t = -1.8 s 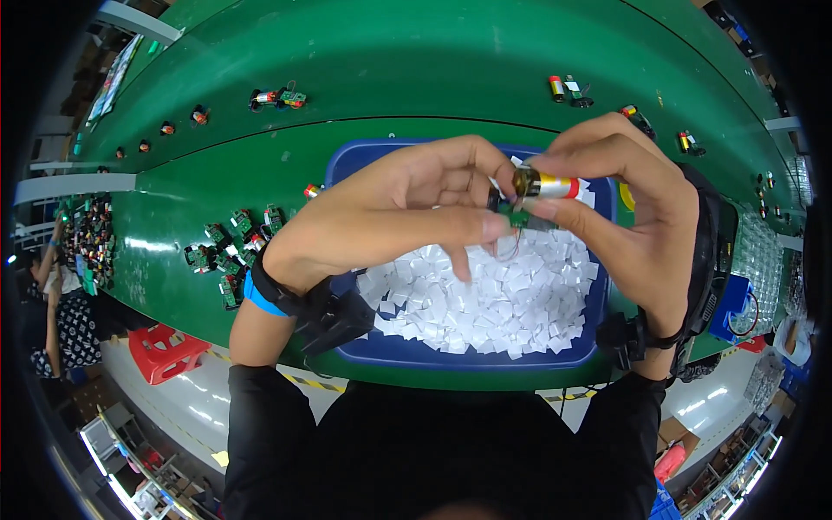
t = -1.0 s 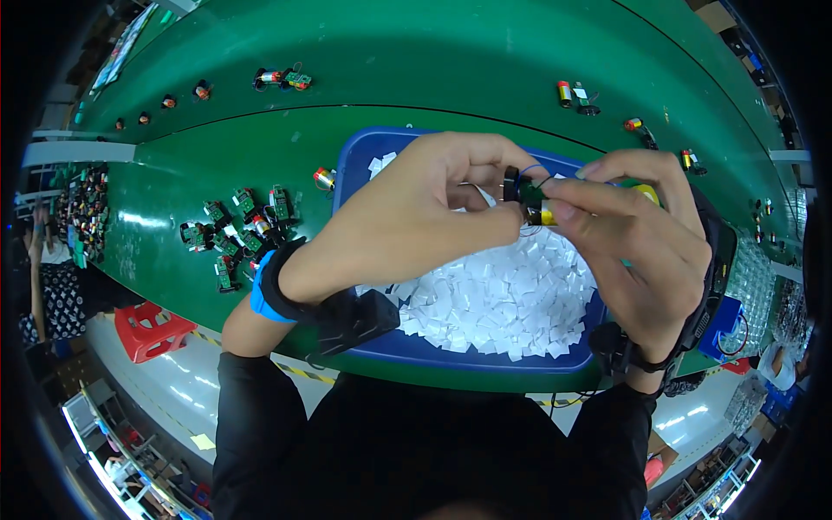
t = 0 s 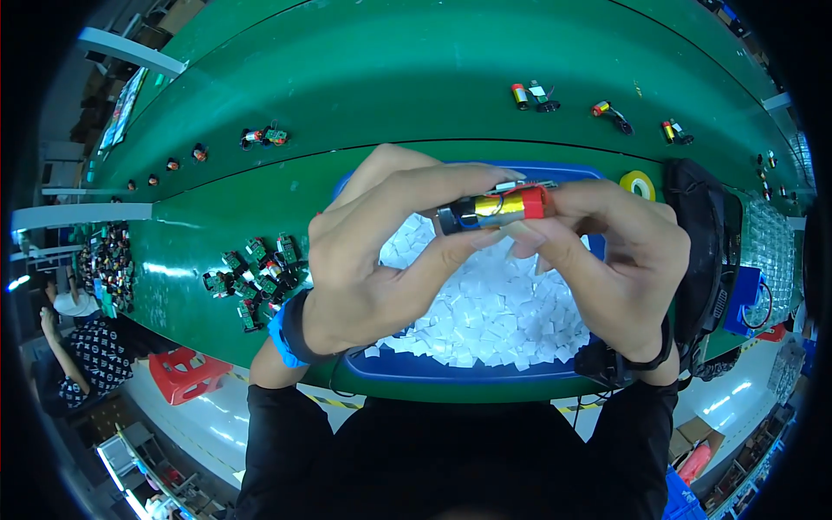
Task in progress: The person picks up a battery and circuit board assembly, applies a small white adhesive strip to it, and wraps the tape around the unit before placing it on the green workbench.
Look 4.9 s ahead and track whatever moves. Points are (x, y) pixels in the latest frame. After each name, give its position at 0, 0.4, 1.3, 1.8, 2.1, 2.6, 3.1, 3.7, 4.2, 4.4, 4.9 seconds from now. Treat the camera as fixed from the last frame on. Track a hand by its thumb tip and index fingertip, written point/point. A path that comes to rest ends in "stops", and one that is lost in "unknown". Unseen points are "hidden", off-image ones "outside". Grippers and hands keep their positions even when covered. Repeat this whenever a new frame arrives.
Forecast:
battery and circuit board assembly: (497, 207) (478, 185) (333, 123) stops
battery and circuit board assembly: (534, 97) (534, 97) (522, 120) (459, 159) (467, 147) (477, 187) (456, 196) (452, 201) (461, 179) (474, 187) (473, 214)
left hand: (487, 242)/(479, 166) (493, 199)/(493, 173) (462, 182)/(441, 183) (475, 194)/(465, 163) (468, 180)/(475, 149) (466, 198)/(472, 190) (448, 174)/(475, 169) (477, 237)/(492, 181) (470, 207)/(464, 134) (474, 215)/(464, 140) (470, 252)/(473, 170)
right hand: (516, 234)/(533, 205) (514, 228)/(525, 210) (530, 119)/(531, 112) (505, 182)/(510, 156) (522, 191)/(522, 173) (507, 193)/(508, 160) (504, 225)/(496, 195) (528, 225)/(504, 188) (507, 231)/(539, 183) (498, 236)/(523, 191) (505, 243)/(515, 212)

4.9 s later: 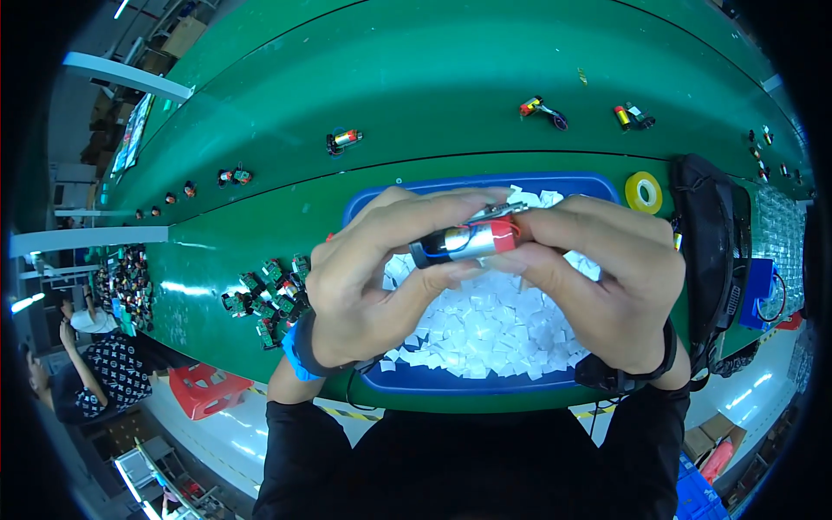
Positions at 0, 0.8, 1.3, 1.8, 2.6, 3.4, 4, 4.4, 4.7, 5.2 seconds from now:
battery and circuit board assembly: (468, 238) (495, 258) (463, 220) (283, 161) stops
battery and circuit board assembly: (332, 243) (332, 243) (332, 243) (332, 243) (462, 175) (490, 196) (472, 173) (475, 177) (475, 170) (486, 210)
left hand: (469, 273)/(466, 193) (495, 262)/(501, 248) (465, 200)/(488, 215) (326, 162)/(322, 134) (437, 226)/(393, 174) (463, 230)/(477, 170) (462, 225)/(476, 169) (457, 219)/(476, 177) (467, 205)/(465, 183) (473, 241)/(473, 213)
right hand: (503, 263)/(511, 232) (507, 239)/(510, 198) (507, 235)/(488, 196) (554, 235)/(554, 186) (465, 254)/(460, 206) (507, 224)/(524, 190) (516, 214)/(511, 191) (522, 217)/(522, 204) (518, 201)/(520, 178) (514, 217)/(511, 180)

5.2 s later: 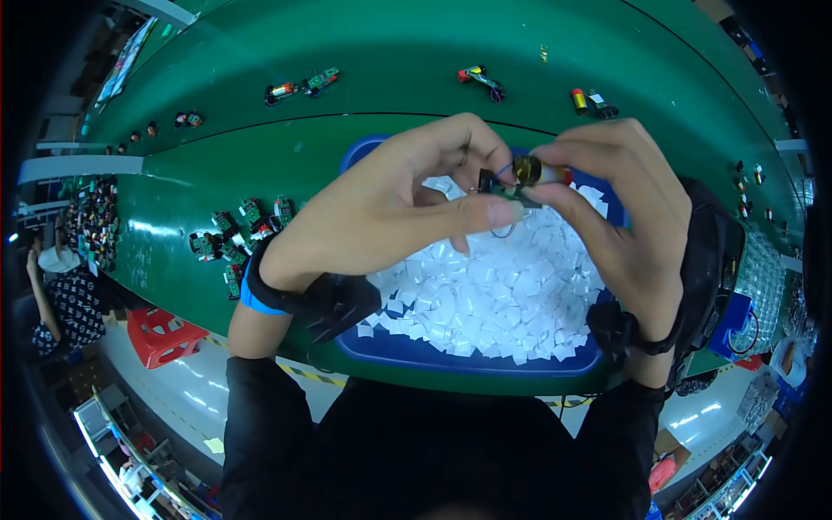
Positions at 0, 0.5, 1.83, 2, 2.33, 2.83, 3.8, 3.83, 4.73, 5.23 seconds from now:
battery and circuit board assembly: (523, 179) (528, 179) (514, 179) (527, 158) (526, 161) (527, 186) hidden hidden (338, 64) (338, 64)
battery and circuit board assembly: (481, 81) (481, 81) (481, 81) (481, 81) (481, 81) (481, 81) (481, 81) (481, 81) (554, 134) (571, 137)
left hand: (512, 208)/(507, 180) (495, 143)/(524, 141) (520, 220)/(538, 165) (511, 196)/(529, 136) (517, 192)/(532, 134) (511, 210)/(529, 147) (360, 53)/(337, 47) (357, 48)/(329, 36) (481, 173)/(544, 145) (490, 187)/(486, 149)
right hand: (549, 193)/(562, 154) (548, 202)/(565, 191) (549, 203)/(565, 185) (561, 210)/(593, 178) (549, 205)/(570, 181) (544, 217)/(560, 181) (524, 219)/(533, 182) (524, 221)/(533, 184) (561, 166)/(508, 133) (558, 185)/(542, 135)

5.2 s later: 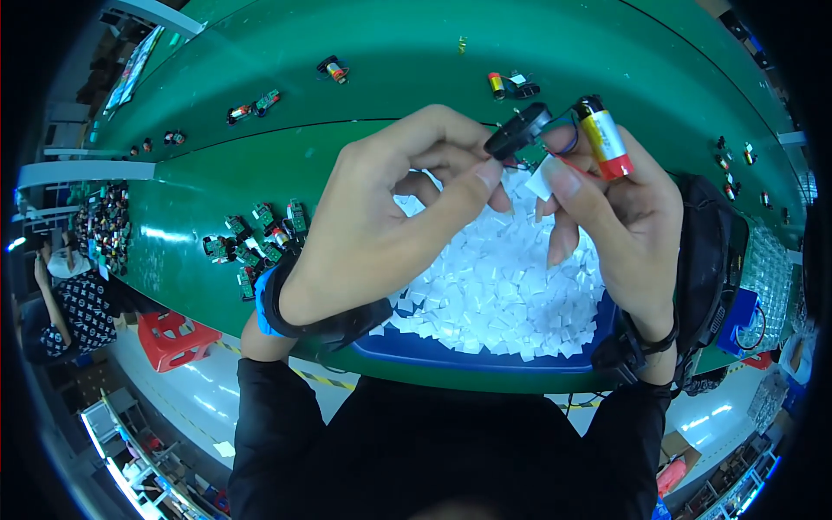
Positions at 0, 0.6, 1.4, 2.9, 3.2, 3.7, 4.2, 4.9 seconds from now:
battery and circuit board assembly: (562, 134) (524, 174) (499, 157) (507, 207) (500, 203) (515, 192) (550, 173) (519, 192)
left hand: (490, 185)/(486, 150) (484, 222)/(499, 172) (503, 209)/(499, 157) (514, 206)/(532, 173) (491, 235)/(525, 185) (531, 239)/(536, 163) (520, 213)/(528, 144) (492, 196)/(505, 154)
right hand: (553, 181)/(539, 135) (534, 209)/(530, 159) (554, 193)/(560, 169) (550, 241)/(562, 229) (550, 235)/(555, 219) (561, 230)/(583, 201) (549, 221)/(562, 189) (531, 186)/(539, 183)

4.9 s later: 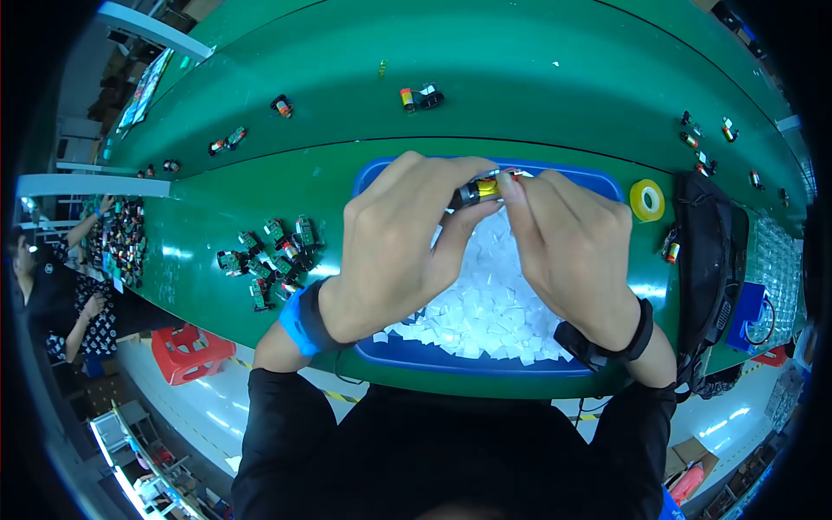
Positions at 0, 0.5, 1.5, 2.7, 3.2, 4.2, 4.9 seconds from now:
battery and circuit board assembly: (484, 190) (410, 148) (311, 104) stops
battery and circuit board assembly: (420, 99) (420, 99) (477, 185) (501, 149) (504, 156) (517, 176) (540, 211)
left hand: (478, 202)/(485, 161) (379, 69)/(357, 57) (487, 190)/(478, 182) (508, 212)/(492, 154) (506, 215)/(492, 162) (513, 252)/(500, 182) (515, 251)/(509, 196)
right hand: (514, 190)/(521, 187) (509, 208)/(525, 204) (539, 213)/(548, 201) (538, 186)/(550, 164) unknown

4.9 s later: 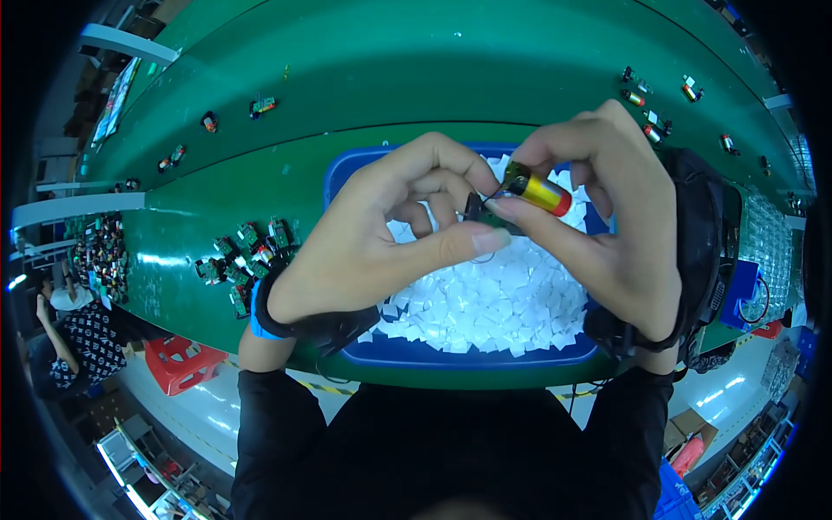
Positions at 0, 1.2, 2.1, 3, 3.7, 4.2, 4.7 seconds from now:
battery and circuit board assembly: (516, 200) (484, 190) (478, 165) (474, 174) (463, 147) (468, 211) (477, 101)
left hand: (491, 244)/(482, 182) (471, 216)/(498, 170) (476, 206)/(462, 118) (475, 214)/(464, 130) (467, 179)/(451, 119) (476, 236)/(487, 186) (473, 110)/(465, 118)
right hand: (516, 206)/(533, 156) (515, 223)/(520, 200) (520, 224)/(557, 153) (513, 211)/(530, 148) (497, 183)/(500, 121) (504, 239)/(516, 210) (516, 199)/(508, 151)

